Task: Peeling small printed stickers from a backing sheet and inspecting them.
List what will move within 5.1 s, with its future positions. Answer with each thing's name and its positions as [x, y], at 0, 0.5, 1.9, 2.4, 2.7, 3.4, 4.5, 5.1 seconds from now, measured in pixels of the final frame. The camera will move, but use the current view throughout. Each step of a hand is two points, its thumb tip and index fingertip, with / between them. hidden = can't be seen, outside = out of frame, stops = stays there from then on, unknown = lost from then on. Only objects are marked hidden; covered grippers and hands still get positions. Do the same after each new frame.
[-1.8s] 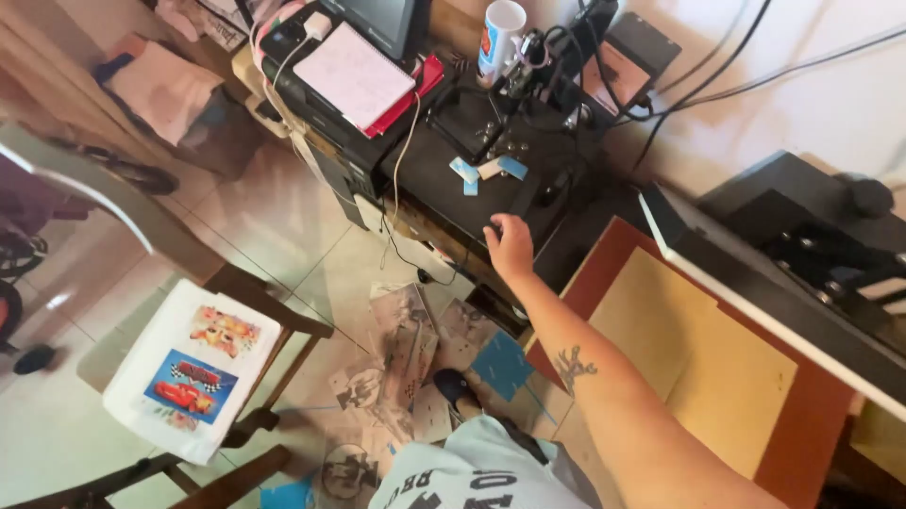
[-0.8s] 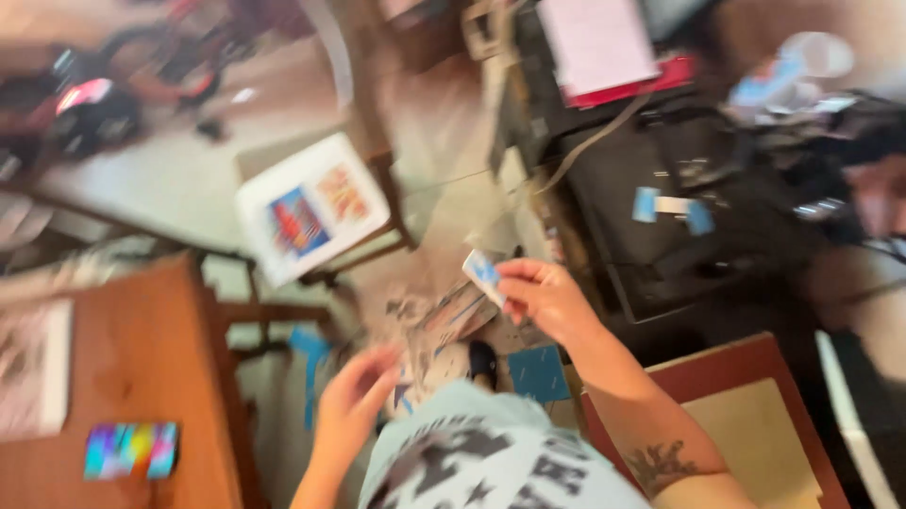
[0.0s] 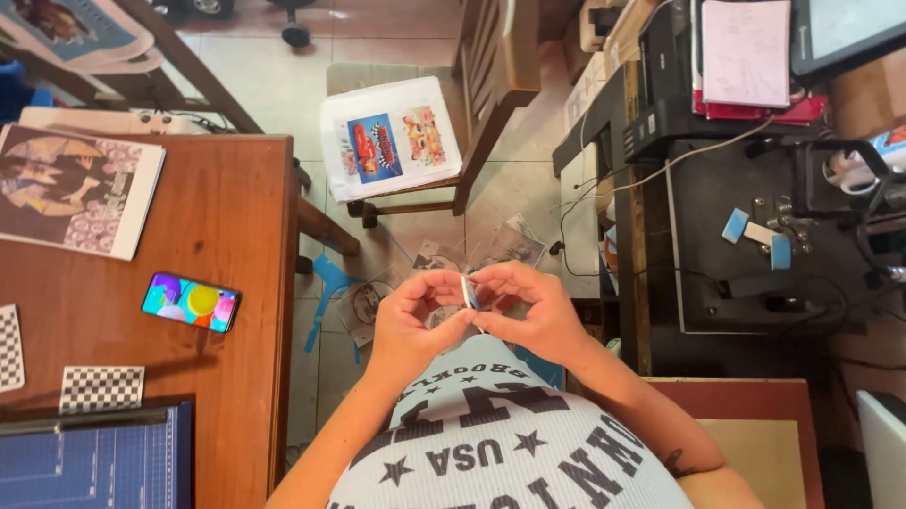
Benjamin name sticker tag: [469, 293] [439, 307] hidden hidden hidden [410, 317] [407, 316] [380, 319]
backing paper with mirrored Benjamin print: hidden hidden hidden hidden hidden hidden [425, 306] [441, 292]
left hand: [480, 316]/[464, 283] [459, 307]/[441, 284] [428, 315]/[425, 305] [429, 326]/[419, 311] [430, 327]/[419, 305] [433, 315]/[413, 293] [420, 318]/[406, 298] [408, 337]/[390, 295]
right hand: [470, 321]/[474, 278] [471, 307]/[460, 287] [449, 309]/[442, 298] [451, 321]/[448, 317] [448, 316]/[455, 316] [453, 289]/[456, 294] [441, 285]/[443, 288] [467, 277]/[470, 280]

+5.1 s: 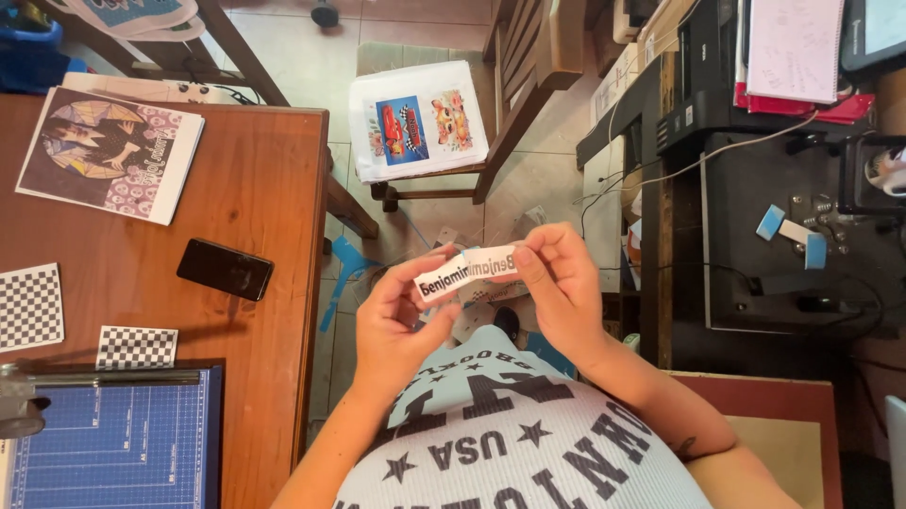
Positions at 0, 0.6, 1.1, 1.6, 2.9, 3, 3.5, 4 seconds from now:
Benjamin name sticker tag: [444, 280] [447, 279] [447, 283] [441, 286] [447, 292] [445, 292] [427, 285] [427, 280]
backing paper with mirrored Benjamin print: [493, 263] [495, 272] [500, 267] [518, 253] [469, 304] [467, 306] [457, 298] [447, 301]
left hand: [459, 305]/[443, 263] [460, 297]/[439, 260] [456, 299]/[434, 267] [448, 305]/[424, 275] [449, 309]/[426, 280] [445, 307]/[422, 279] [431, 299]/[406, 272] [430, 298]/[405, 268]
right hand: [521, 249]/[523, 252] [524, 258]/[523, 263] [542, 250]/[542, 256] [566, 233]/[561, 239] [457, 299]/[449, 286] [452, 301]/[446, 288] [449, 308]/[440, 292] [438, 309]/[438, 300]

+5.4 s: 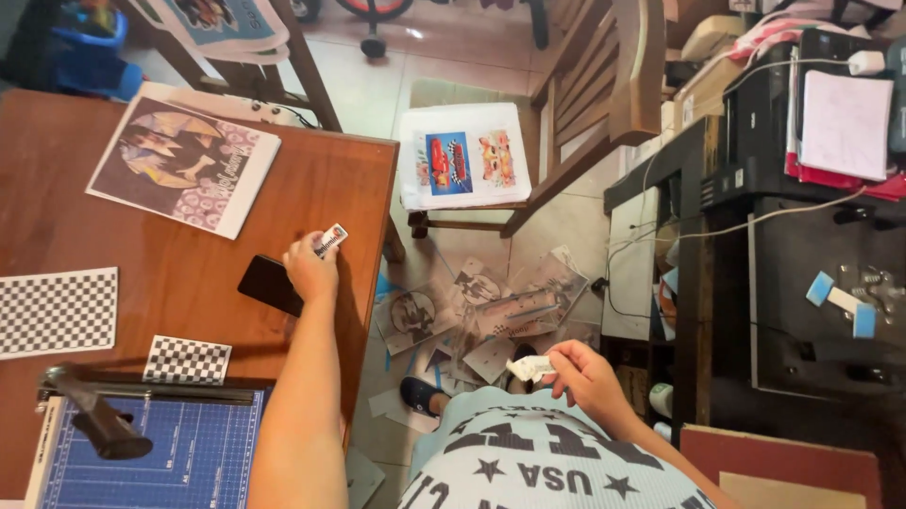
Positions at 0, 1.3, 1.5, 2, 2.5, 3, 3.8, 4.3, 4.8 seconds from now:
backing paper with mirrored Benjamin print: [529, 368] [523, 351] [531, 356] [530, 367] hidden hidden hidden hidden hidden
name sticker tag with cursive text and animal picture: [820, 288] [820, 288] [820, 288] [820, 288] [820, 288] [811, 285] [691, 278] [632, 318] [612, 350]
left hand: [333, 247]/[321, 234] [523, 351]/[531, 347] [530, 354]/[533, 357] [526, 355]/[526, 352] [487, 320]/[483, 350] [501, 329]/[497, 303] [552, 314]/[546, 296] [631, 333]/[632, 303] [618, 359]/[611, 326]
right hand: [553, 356]/[545, 364] [525, 357]/[528, 354] [528, 366]/[535, 364] [559, 397]/[544, 362] [727, 311]/[718, 309] [793, 284]/[813, 291] [689, 287]/[702, 279] [640, 325]/[633, 317] [635, 337]/[621, 327]

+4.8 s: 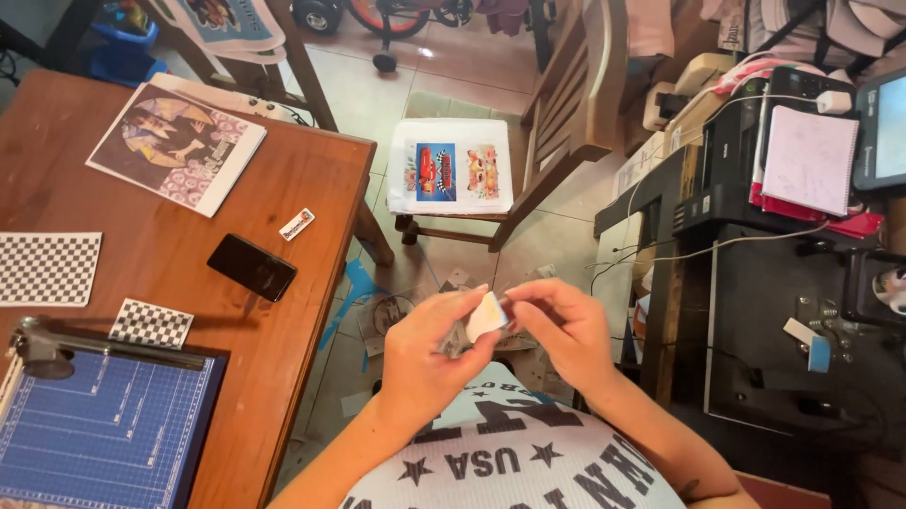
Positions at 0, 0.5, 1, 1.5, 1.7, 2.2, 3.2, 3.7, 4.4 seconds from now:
name sticker tag with cursive text and animal picture: [486, 317] [480, 308] [480, 312] [477, 314] [479, 315] [478, 320] [467, 321] [453, 314] [453, 316]
backing paper with mirrored cursive print: hidden hidden hidden hidden hidden hidden [490, 315] [527, 303] [530, 305]
left hand: [493, 327]/[483, 292] [482, 323]/[471, 293] [477, 327]/[471, 300] [478, 324]/[472, 300] [478, 332]/[470, 303] [477, 336]/[468, 307] [483, 333]/[472, 297] [463, 337]/[444, 302] [464, 338]/[443, 303]
right hand: [515, 310]/[505, 301] [505, 307]/[503, 282] [504, 307]/[503, 285] [495, 308]/[503, 311] [509, 300]/[517, 306] [497, 309]/[498, 290] [501, 298]/[498, 299] [559, 280]/[555, 280] [572, 286]/[565, 281]

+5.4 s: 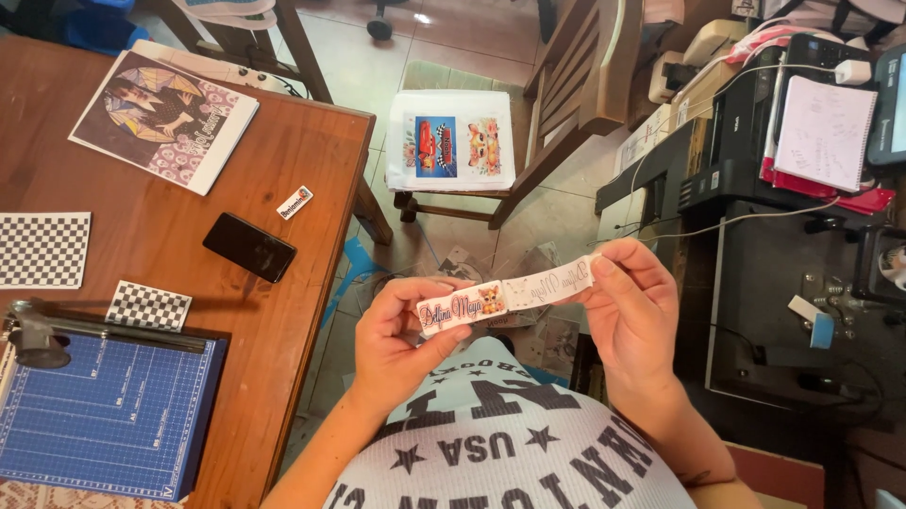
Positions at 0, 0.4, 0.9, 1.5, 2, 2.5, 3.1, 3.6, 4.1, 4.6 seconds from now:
name sticker tag with cursive text and animal picture: [462, 307] [460, 309] [460, 318] [459, 322] [457, 314] [456, 313] [455, 317] [453, 307] [416, 253] [267, 178]
backing paper with mirrored cursive print: [549, 284] [547, 286] [547, 293] [548, 298] [544, 297] [542, 294] [522, 295] [486, 309] [462, 317] [520, 352]
left hand: [471, 333]/[447, 294] [470, 334]/[446, 296] [471, 344]/[445, 307] [469, 345]/[445, 308] [462, 336]/[446, 298] [462, 333]/[443, 301] [450, 317]/[453, 299] [442, 310]/[447, 293] [407, 258]/[403, 244] [257, 181]/[256, 175]
right hand: [605, 263]/[597, 258] [603, 264]/[595, 261] [602, 271]/[595, 268] [601, 275]/[595, 272] [597, 272]/[591, 270] [594, 269]/[588, 268] [555, 266]/[552, 265] [475, 295]/[475, 297] [474, 313]/[476, 315] [528, 345]/[522, 348]

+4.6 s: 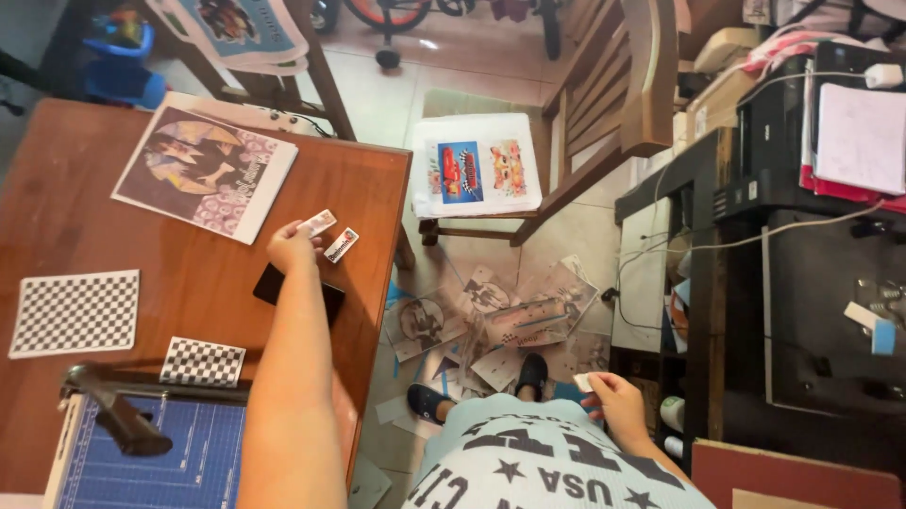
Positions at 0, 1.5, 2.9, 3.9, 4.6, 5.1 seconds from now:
backing paper with mirrored cursive print: [583, 382] [558, 362] hidden hidden hidden hidden
blue and white sticker tag with backing: [883, 338] [883, 338] [883, 338] [883, 338] [885, 332] [660, 296]
left hand: [306, 228]/[304, 221] [556, 344]/[566, 340] [513, 350]/[515, 351] [509, 326]/[508, 326] [525, 326]/[519, 320] [637, 348]/[609, 301]
right hand: [592, 375]/[585, 378] [565, 352]/[564, 349] [645, 327]/[641, 321] [878, 338]/[889, 336] [859, 306]/[880, 310] [682, 290]/[678, 290]

